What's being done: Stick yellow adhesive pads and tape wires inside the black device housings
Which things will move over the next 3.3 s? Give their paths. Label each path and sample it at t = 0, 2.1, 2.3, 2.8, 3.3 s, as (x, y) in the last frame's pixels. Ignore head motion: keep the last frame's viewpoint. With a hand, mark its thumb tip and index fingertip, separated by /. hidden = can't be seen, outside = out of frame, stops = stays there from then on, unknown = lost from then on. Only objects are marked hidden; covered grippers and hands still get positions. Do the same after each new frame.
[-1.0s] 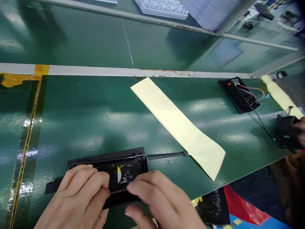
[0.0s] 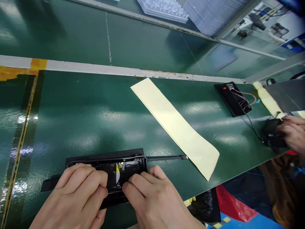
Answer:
black device housing: (107, 179) (64, 174) (96, 186) (102, 179) (103, 178)
piece of amber tape: hidden hidden outside (118, 186) (120, 184)
left hand: (101, 193)/(109, 195) (92, 197)/(102, 184) (90, 204)/(99, 204) (98, 195)/(105, 196) (99, 193)/(107, 194)

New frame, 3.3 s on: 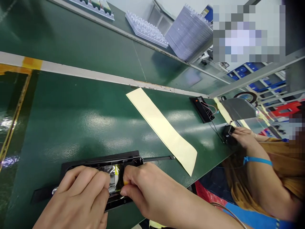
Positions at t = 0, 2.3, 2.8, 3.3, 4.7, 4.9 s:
black device housing: (104, 181) (104, 184) (105, 183) hidden (115, 182) (116, 182)
right hand: (127, 189)/(134, 193) (137, 194)/(129, 191) (134, 197)/(125, 188) (131, 215)/(129, 183) (116, 207)/(105, 197) (113, 211)/(102, 205)

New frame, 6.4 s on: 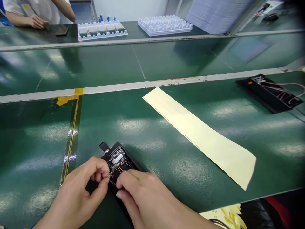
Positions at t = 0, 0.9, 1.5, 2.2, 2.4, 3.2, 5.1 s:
black device housing: (128, 178) (120, 183) (123, 189) (119, 187) (116, 188) (115, 192) (120, 184)
left hand: (104, 174)/(106, 176) (100, 175)/(104, 174) (97, 170)/(103, 167) (98, 173)/(102, 169) (96, 174)/(98, 164) (99, 175)/(99, 163) (92, 182)/(101, 167)
right hand: (123, 191)/(118, 194) (115, 176)/(110, 181) (106, 185)/(111, 182) (111, 181)/(110, 186) (113, 180)/(110, 191) (112, 180)/(104, 178) (116, 192)/(106, 176)

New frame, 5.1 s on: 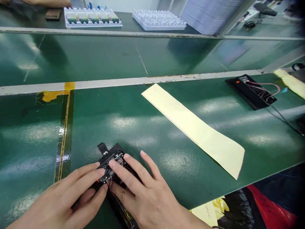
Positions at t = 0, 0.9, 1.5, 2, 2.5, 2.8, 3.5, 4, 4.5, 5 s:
black device housing: (125, 188) (120, 192) (115, 197) (122, 192) (126, 189) (123, 191) (122, 190) (120, 191) stops
left hand: (92, 189)/(102, 171) (89, 191)/(102, 179) unknown
right hand: (121, 197)/(108, 180) (116, 200)/(106, 183) outside/(100, 183) (116, 222)/(105, 204) (121, 221)/(108, 211) (130, 215)/(120, 211) (121, 212)/(110, 212) (117, 215)/(110, 211) (115, 219)/(109, 214) (117, 220)/(108, 215)

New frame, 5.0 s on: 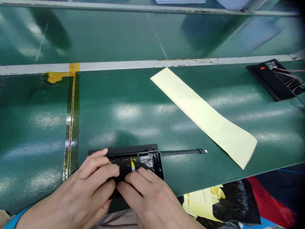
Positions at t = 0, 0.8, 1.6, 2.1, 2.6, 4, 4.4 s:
black device housing: (126, 170) hidden hidden (116, 174) (119, 171) stops
piece of amber tape: hidden hidden outside (125, 174) (125, 175) hidden (119, 181)
left hand: (112, 192)/(114, 192) (108, 181)/(104, 165) unknown

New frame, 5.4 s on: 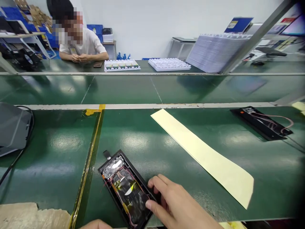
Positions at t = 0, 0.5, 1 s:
black device housing: (127, 190) (129, 184) (132, 178)

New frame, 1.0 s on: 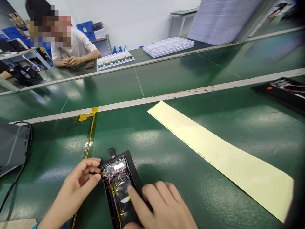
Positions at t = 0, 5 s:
yellow adhesive pad sheet: (222, 155) (211, 198)
left hand: (99, 170)/(100, 166) outside
right hand: (120, 214)/(126, 188) outside

